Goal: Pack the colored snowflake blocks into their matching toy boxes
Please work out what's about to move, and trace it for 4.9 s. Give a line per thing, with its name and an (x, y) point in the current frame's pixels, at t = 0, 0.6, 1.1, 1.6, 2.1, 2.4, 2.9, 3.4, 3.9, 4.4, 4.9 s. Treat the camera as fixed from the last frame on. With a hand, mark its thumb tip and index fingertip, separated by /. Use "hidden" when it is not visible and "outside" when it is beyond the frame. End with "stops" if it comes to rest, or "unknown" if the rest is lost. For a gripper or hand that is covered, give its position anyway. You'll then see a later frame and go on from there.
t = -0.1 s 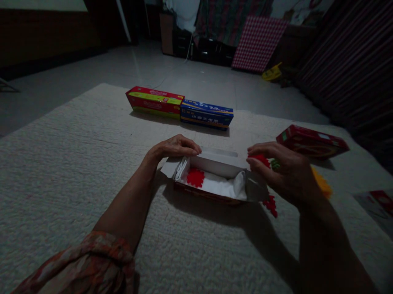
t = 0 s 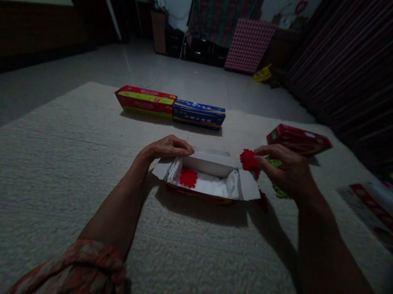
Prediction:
red snowflake block with large opening: hidden hidden hidden hidden hidden hidden (255, 160) (212, 183) (210, 186) stops
left hand: (189, 156)/(191, 155) (190, 157)/(191, 156) (189, 155)/(191, 156) (182, 163)/(192, 155) stops
right hand: (257, 157)/(254, 158) (199, 183)/(192, 192) (194, 183)/(193, 193) (252, 159)/(240, 159) (261, 172)/(257, 166) (258, 171)/(255, 169) (266, 157)/(263, 157) (218, 175)/(215, 178) (221, 176)/(217, 178) (264, 165)/(262, 167) (258, 166)/(255, 164)

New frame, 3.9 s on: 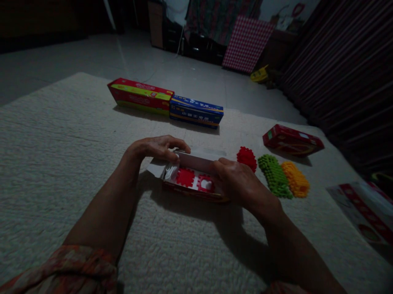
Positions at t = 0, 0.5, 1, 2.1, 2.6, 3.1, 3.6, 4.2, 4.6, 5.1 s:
red window-pattern snowflake block: hidden hidden hidden hidden hidden (249, 166) (250, 169) (251, 172) (252, 187) (251, 186)
right hand: (218, 175)/(214, 176) (260, 164)/(258, 166) (253, 165)/(251, 163) (249, 155)/(242, 150) (260, 155)/(253, 152) (258, 168)/(251, 164) (257, 169)/(252, 166) (260, 171)/(257, 172) (258, 186)/(254, 187) (250, 196)/(248, 187)

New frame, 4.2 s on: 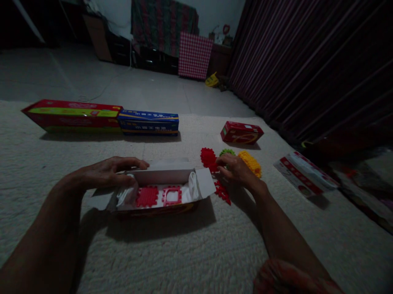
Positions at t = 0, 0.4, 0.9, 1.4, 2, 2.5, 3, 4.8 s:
red window-pattern snowflake block: (215, 169) (219, 183) (218, 182) (203, 162) (177, 184) (172, 197) stops
right hand: (220, 167)/(217, 168) (221, 181)/(219, 183) (217, 193)/(213, 185) (198, 177)/(202, 168) (172, 199)/(173, 187) (208, 160)/(208, 159) (217, 167)/(214, 160) (213, 184)/(213, 178)

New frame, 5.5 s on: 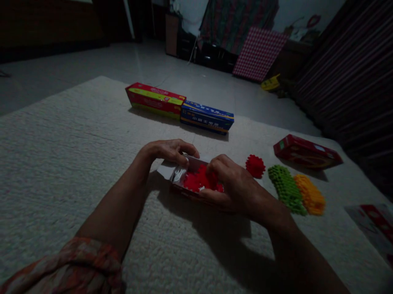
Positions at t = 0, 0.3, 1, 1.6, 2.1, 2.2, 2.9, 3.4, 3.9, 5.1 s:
solid red square snowflake block: (206, 176) (196, 176) (192, 182) stops
red window-pattern snowflake block: hidden hidden hidden (254, 169) (260, 183) (259, 184) (258, 181) (225, 180) (213, 191) (213, 191)
right hand: (203, 189)/(210, 181) (195, 185)/(203, 176) (269, 166)/(267, 162) (262, 172)/(259, 171) (265, 182)/(263, 184) (265, 183)/(264, 181) (258, 191)/(261, 189) (229, 192)/(233, 185) (225, 196)/(229, 186) (257, 166)/(254, 162)

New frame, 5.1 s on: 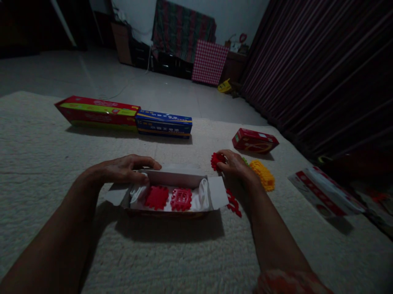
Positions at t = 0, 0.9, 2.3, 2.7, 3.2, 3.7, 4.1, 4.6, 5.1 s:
red cut-out snowflake block: (219, 162) (173, 188) (157, 196) stops
solid red square snowflake block: hidden hidden (218, 161) (219, 160) (192, 185) (181, 198) stops
right hand: (219, 162)/(216, 159) (170, 201)/(165, 189) (221, 164)/(216, 156) (218, 163)/(216, 157) (189, 197)/(187, 184) (186, 198)/(188, 189) (224, 159)/(222, 152) (218, 167)/(215, 163) (214, 161)/(212, 152)

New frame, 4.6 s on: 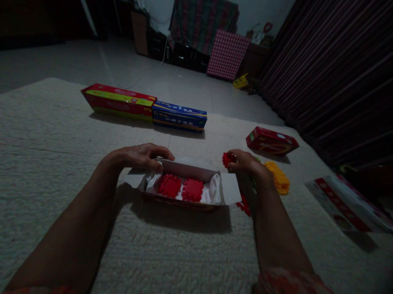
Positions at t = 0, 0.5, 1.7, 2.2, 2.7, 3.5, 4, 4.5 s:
red slotted snowflake block: (229, 160) (229, 155) (170, 184) (168, 184) (171, 186) stops
red perforated snowflake block: hidden hidden (228, 161) (228, 161) (228, 161) (228, 161) (228, 161) (217, 169)
right hand: (230, 164)/(227, 160) (228, 157)/(226, 148) (183, 178)/(181, 186) (171, 193)/(174, 202) (191, 172)/(187, 178) (206, 164)/(198, 165) (235, 164)/(232, 152) unknown

